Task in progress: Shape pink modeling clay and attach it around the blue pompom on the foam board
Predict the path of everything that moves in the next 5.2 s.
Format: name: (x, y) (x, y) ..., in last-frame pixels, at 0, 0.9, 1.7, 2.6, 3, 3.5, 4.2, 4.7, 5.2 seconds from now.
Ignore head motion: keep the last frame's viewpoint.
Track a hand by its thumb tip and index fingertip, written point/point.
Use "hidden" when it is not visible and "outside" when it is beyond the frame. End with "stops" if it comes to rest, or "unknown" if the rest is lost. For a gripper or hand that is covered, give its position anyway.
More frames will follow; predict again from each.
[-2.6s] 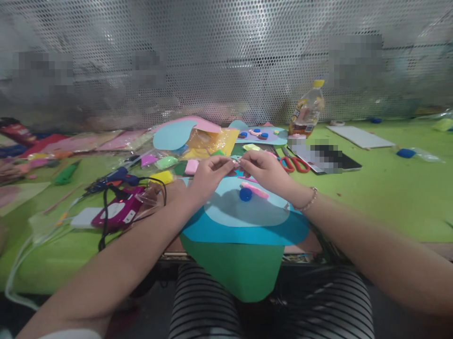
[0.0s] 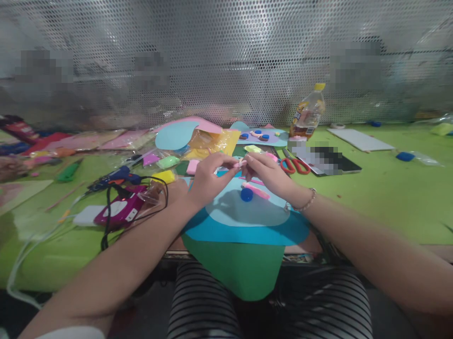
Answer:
elongated pink clay figure: (257, 191) (257, 191) (257, 191) (257, 191) (257, 191) (257, 191) (246, 170) (237, 171) (237, 170)
small pale pink clay piece: (241, 163) (241, 164) (238, 164) (236, 163) (238, 165) (235, 161) stops
left hand: (240, 168)/(240, 167) (239, 168)/(239, 167) (238, 169)/(239, 168) (235, 162)/(236, 165) (240, 168)/(240, 166) (235, 164)/(233, 162) stops
right hand: (244, 157)/(246, 172) (245, 159)/(245, 170) (243, 168)/(240, 169) (243, 167)/(241, 168) (243, 168)/(242, 168) (251, 179)/(256, 180) (245, 171)/(245, 170) (235, 168)/(235, 166) (235, 170)/(233, 162)

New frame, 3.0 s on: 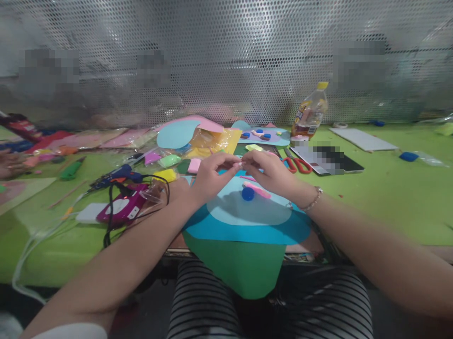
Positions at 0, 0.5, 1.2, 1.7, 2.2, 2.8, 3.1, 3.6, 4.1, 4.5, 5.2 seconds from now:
elongated pink clay figure: (258, 190) (258, 190) (247, 169) (238, 169) stops
small pale pink clay piece: (239, 164) (236, 160) (236, 159) (235, 156) (234, 158) (233, 155) stops
left hand: (241, 167)/(241, 165) (236, 163)/(234, 161) (236, 162)/(232, 159) (236, 162)/(235, 161) (235, 164)/(234, 162) (234, 161)/(231, 160) (236, 161)/(232, 160) (236, 159)/(233, 160) (234, 160)/(233, 159) (234, 160)/(233, 159) (234, 160)/(229, 155)
right hand: (244, 167)/(243, 167) (252, 178)/(258, 179) (246, 170)/(246, 169) (236, 167)/(236, 164) (236, 169)/(234, 161) (239, 167)/(229, 158) (240, 169)/(230, 159) (237, 168)/(229, 156) (240, 169)/(229, 153) (239, 168)/(227, 159) (243, 169)/(234, 147)

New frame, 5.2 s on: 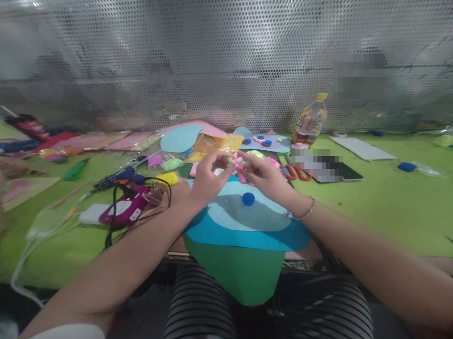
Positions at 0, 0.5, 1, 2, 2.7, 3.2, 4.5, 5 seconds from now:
elongated pink clay figure: (240, 171) (238, 171) (237, 171) (239, 167) (232, 164) (231, 171) (235, 178) (236, 179)
small pale pink clay piece: (236, 159) (235, 158) (233, 159) (233, 158) (223, 156) (232, 158) (237, 164) (239, 165)
left hand: (236, 165)/(231, 160) (235, 160)/(238, 163) (236, 160)/(237, 168) (239, 164)/(235, 164) (235, 162)/(230, 166) (237, 166)/(235, 169) (238, 164)/(237, 175) (239, 165)/(241, 177)
right hand: (245, 174)/(236, 152) (245, 176)/(234, 152) (242, 173)/(232, 152) (238, 173)/(238, 161) (250, 176)/(251, 175) (261, 184)/(263, 187) (254, 160)/(249, 166) (253, 161)/(247, 166)

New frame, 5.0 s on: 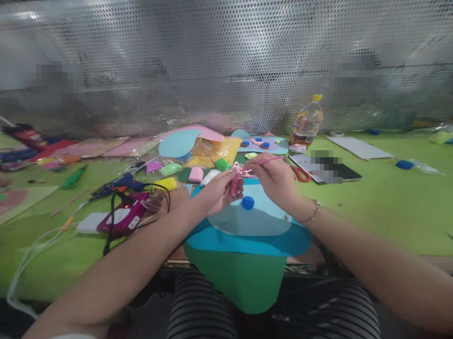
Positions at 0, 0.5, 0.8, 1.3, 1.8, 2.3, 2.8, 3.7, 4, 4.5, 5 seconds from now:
elongated pink clay figure: (235, 183) (236, 184) (235, 184) (235, 183) (235, 184) (236, 184) (235, 184) (242, 178) (244, 179) (243, 179) (240, 181)
small pale pink clay piece: (237, 169) (238, 169) (237, 169) (237, 167) (236, 168) (236, 168) (236, 168) (247, 174) (248, 175) (247, 176) (245, 177)
left hand: (238, 169)/(239, 181) (239, 170)/(240, 181) (239, 170)/(241, 181) (238, 169)/(240, 180) (238, 169)/(241, 181) (238, 169)/(240, 183) (239, 169)/(238, 186) (248, 180)/(250, 176) (250, 183)/(252, 181) (250, 182)/(252, 185) (249, 182)/(249, 193)
right hand: (250, 165)/(245, 170) (250, 167)/(243, 172) (249, 168)/(243, 174) (251, 166)/(243, 171) (251, 166)/(242, 171) (248, 168)/(242, 171) (246, 172)/(241, 174) (255, 162)/(245, 162) (254, 165)/(242, 161) (253, 168)/(239, 164) (250, 174)/(237, 170)

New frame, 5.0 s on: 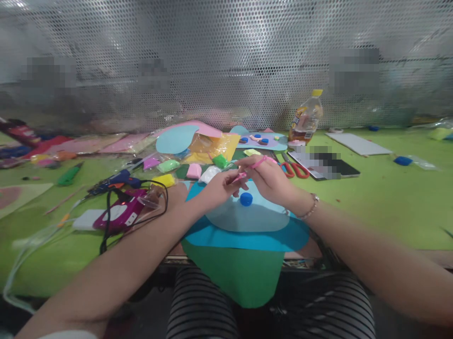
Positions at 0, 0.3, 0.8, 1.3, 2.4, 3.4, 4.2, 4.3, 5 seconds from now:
elongated pink clay figure: (239, 177) (238, 177) (239, 176) (239, 178) (230, 177) (227, 175) (232, 179) stops
small pale pink clay piece: (243, 173) (245, 172) (243, 169) (244, 174) (232, 165) (229, 162) (236, 166) stops
thin pink sculpting tool: (257, 164) (259, 158) (260, 161) (257, 163) (267, 153) (263, 159) (263, 160) (263, 160) (258, 171)
left hand: (248, 177)/(247, 189) (247, 180)/(247, 186) (248, 176)/(243, 189) (249, 181)/(245, 191) (240, 174)/(238, 172) (226, 158)/(232, 168) (235, 164)/(238, 175) stops
right hand: (249, 170)/(235, 166) (252, 165)/(239, 162) (254, 164)/(239, 164) (250, 168)/(235, 165) (257, 156)/(260, 153) (259, 156)/(252, 174) (253, 160)/(245, 171) (253, 161)/(245, 171) (247, 172)/(239, 175)

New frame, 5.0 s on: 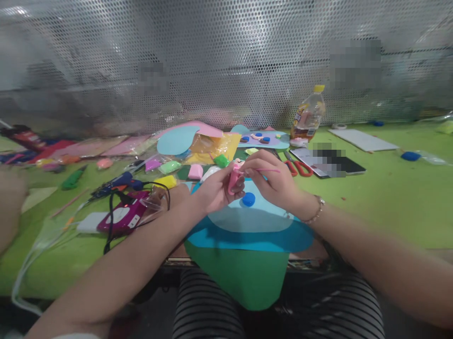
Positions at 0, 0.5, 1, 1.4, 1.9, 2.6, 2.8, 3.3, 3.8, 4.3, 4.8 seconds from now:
thin pink sculpting tool: (260, 170) (260, 170) (260, 169) (257, 171) (261, 165) (260, 168) (260, 167) (266, 161) (265, 161) (266, 163) (280, 150)
left hand: (235, 162)/(238, 177) (235, 161)/(236, 175) (235, 161)/(237, 174) (237, 162)/(237, 174) (235, 160)/(238, 172) (235, 160)/(237, 176) (235, 161)/(237, 174) (234, 160)/(240, 170) (229, 162)/(235, 170) stops
right hand: (248, 171)/(241, 175) (249, 170)/(240, 174) (249, 170)/(240, 173) (247, 174)/(238, 175) (251, 166)/(242, 171) (250, 168)/(240, 172) (250, 169)/(240, 172) (256, 160)/(248, 169) (251, 163)/(245, 169) (251, 165)/(243, 171) (270, 150)/(258, 157)

